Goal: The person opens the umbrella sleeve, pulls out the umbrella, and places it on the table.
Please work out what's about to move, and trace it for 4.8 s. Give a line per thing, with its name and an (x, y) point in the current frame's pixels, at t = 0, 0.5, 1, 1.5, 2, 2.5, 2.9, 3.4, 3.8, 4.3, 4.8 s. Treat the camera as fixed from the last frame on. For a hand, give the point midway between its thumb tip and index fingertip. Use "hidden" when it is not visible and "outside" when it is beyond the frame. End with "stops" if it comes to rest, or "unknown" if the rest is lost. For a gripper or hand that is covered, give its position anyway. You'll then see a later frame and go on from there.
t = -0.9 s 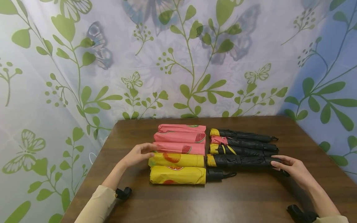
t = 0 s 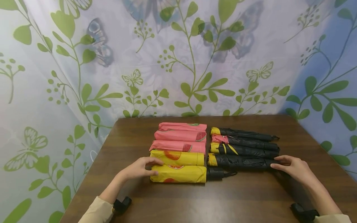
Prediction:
yellow fruit-print umbrella sleeve: (178, 174) (178, 174) (179, 173) (179, 174) (179, 171) (178, 157) (180, 158) (181, 158) (179, 160) (176, 163) (173, 165)
black folded umbrella with yellow tip: (214, 175) (214, 175) (214, 174) (214, 173) (216, 169) (219, 153) (221, 154) (224, 155) (229, 158) (239, 163) (252, 166)
left hand: (163, 170) (166, 173) (166, 171) (165, 173) (165, 169) (162, 156) (164, 157) (164, 157) (162, 158) (158, 161) (156, 162)
right hand: (277, 162) (276, 162) (243, 163) (219, 175) (220, 171) (224, 153) (225, 155) (235, 154) (245, 155) (269, 161) (286, 166)

